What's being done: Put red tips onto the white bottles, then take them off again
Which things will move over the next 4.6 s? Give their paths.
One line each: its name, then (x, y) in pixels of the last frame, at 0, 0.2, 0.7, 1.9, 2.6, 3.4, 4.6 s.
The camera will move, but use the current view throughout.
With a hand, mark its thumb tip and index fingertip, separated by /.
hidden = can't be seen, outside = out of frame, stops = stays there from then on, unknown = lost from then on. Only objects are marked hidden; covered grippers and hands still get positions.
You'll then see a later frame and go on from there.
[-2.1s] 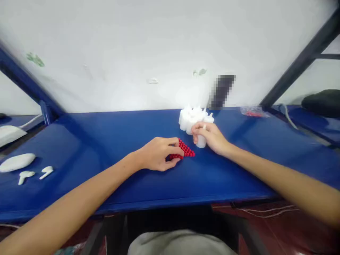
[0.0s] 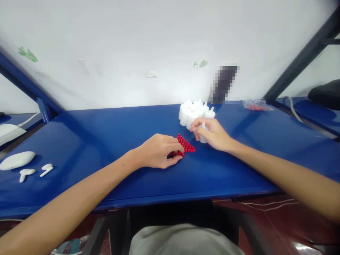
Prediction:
left hand: (180, 156)/(183, 156) (182, 156)/(182, 155) (183, 158)/(182, 157) (182, 159)/(185, 160) (185, 144)/(193, 141) (189, 146)/(198, 142) (157, 119)/(156, 115)
right hand: (193, 128)/(193, 133) (193, 129)/(192, 133) (192, 130)/(192, 133) (192, 125)/(190, 136) (193, 152)/(196, 145) (192, 142)/(193, 148) (202, 131)/(198, 136)

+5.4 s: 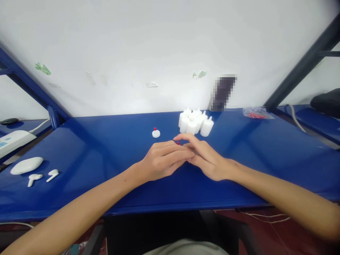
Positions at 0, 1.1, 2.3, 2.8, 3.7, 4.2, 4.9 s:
stack of white nozzle caps: hidden (200, 146) (196, 142) (197, 145) (197, 152) (196, 153) (196, 159)
white nozzle cap: hidden (168, 139) (155, 130) stops
small red tip: hidden (158, 132) (154, 125) stops
left hand: (186, 159)/(194, 157) (161, 133)/(160, 133) (173, 165)/(164, 161) (170, 145)/(169, 151) (168, 165)/(174, 164) (167, 164)/(173, 166) (173, 161)/(176, 164)
right hand: (185, 156)/(174, 140) (187, 150)/(182, 138) (193, 144)/(188, 146) (193, 145)/(187, 148) (193, 153)/(188, 158) (191, 153)/(188, 158) (194, 163)/(188, 166)

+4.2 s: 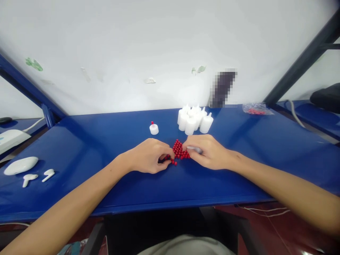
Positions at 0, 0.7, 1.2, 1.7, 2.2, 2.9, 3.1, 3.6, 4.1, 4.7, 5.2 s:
stack of white nozzle caps: (195, 150) (196, 157) (193, 168) (199, 153) (199, 151) (199, 151) (199, 151) (196, 159) hidden hidden hidden
left hand: (166, 162)/(173, 164) (172, 158)/(175, 162) (174, 165)/(174, 163) (186, 167)/(176, 160) (185, 167)/(175, 163) (186, 168)/(177, 165) (186, 168)/(176, 166) (188, 162)/(175, 162) (189, 166)/(183, 160) (187, 158)/(188, 154) (145, 114)/(141, 127)
right hand: (191, 150)/(187, 156) (194, 161)/(187, 163) (184, 169)/(185, 166) (190, 158)/(189, 155) (189, 151)/(190, 152) (189, 151)/(187, 153) (188, 149)/(191, 154) (189, 172)/(193, 164) (185, 167)/(180, 159) (186, 159)/(183, 152) (182, 150)/(191, 150)

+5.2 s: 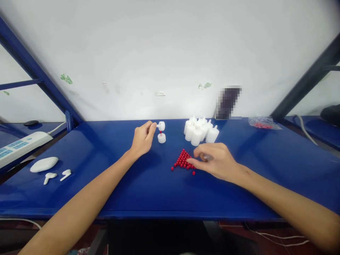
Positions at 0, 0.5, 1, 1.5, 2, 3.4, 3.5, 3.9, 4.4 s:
stack of white nozzle caps: hidden (208, 151) (198, 155) hidden hidden (196, 142) (196, 142) (197, 142) (194, 150)
white nozzle cap: (161, 126) (162, 134) stops
white nozzle cap: hidden hidden hidden hidden (174, 157) (161, 131) stops
small red tip: hidden hidden (187, 151) (180, 151) (173, 152) (161, 128) stops
small red tip: hidden hidden hidden hidden hidden (163, 162) (163, 162) (171, 158) (185, 152)
left hand: (156, 124)/(151, 136) (162, 129)/(158, 136) (190, 155)/(190, 152) (195, 165)/(201, 163) (178, 137)/(177, 140) (160, 124)/(157, 126) (163, 137)/(154, 142) (163, 161)/(157, 163) (182, 154)/(188, 150)
right hand: (190, 160)/(198, 160) (206, 152)/(199, 153) (193, 159)/(183, 137) (194, 165)/(181, 144) (193, 148)/(187, 145) (198, 143)/(190, 143) (198, 140)/(190, 143) (200, 141)/(196, 147) (188, 154)/(182, 149)

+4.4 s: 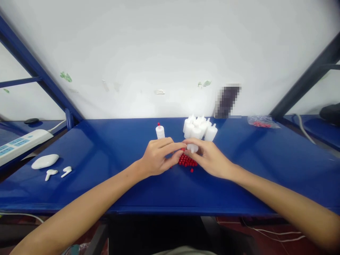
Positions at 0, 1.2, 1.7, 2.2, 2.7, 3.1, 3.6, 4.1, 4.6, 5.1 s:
stack of white nozzle caps: (192, 147) (182, 142) (160, 124) stops
stack of white nozzle caps: (211, 133) (211, 133) (211, 133) (212, 134) (208, 143) (207, 144) (207, 144) (206, 148) (201, 151) (198, 157)
small red tip: (183, 149) (179, 141) (156, 120) (158, 120) stops
left hand: (180, 151)/(186, 147) (177, 142)/(181, 139) (158, 123)/(156, 123) (159, 121)/(156, 121) (176, 161)/(164, 162) (172, 151)/(176, 151) (176, 156)/(176, 156) (173, 155)/(175, 155) (183, 150)/(186, 148) (190, 160)/(192, 159)
right hand: (186, 151)/(181, 146) (188, 148)/(184, 136) (217, 122)/(217, 124) (213, 130)/(216, 135) (203, 142)/(200, 140) (203, 138)/(200, 139) (203, 141)/(198, 140) (199, 148)/(196, 149) (197, 154)/(196, 155) (191, 162)/(195, 161)

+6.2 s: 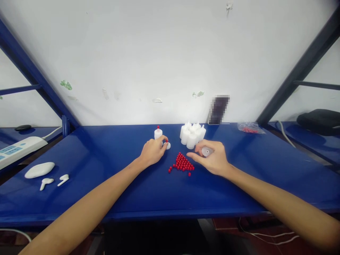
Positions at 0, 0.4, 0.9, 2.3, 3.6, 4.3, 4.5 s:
stack of white nozzle caps: (207, 151) (204, 151) hidden (196, 164) (204, 152) (195, 149) (194, 158)
white nozzle cap: (167, 145) (160, 142) stops
small red tip: (166, 143) (159, 138) (160, 138) (160, 138) hidden hidden hidden
left hand: (167, 144)/(168, 142) (163, 141)/(163, 138) (180, 174)/(166, 169) (187, 168)/(176, 170) (158, 132)/(153, 145) (178, 150)/(173, 154) (187, 161)/(181, 161)
right hand: (189, 155)/(198, 155) (200, 145)/(195, 150) (197, 148)/(192, 153) (187, 172)/(187, 168) (187, 152)/(190, 155) (195, 154)/(188, 148) (190, 161)/(183, 150)

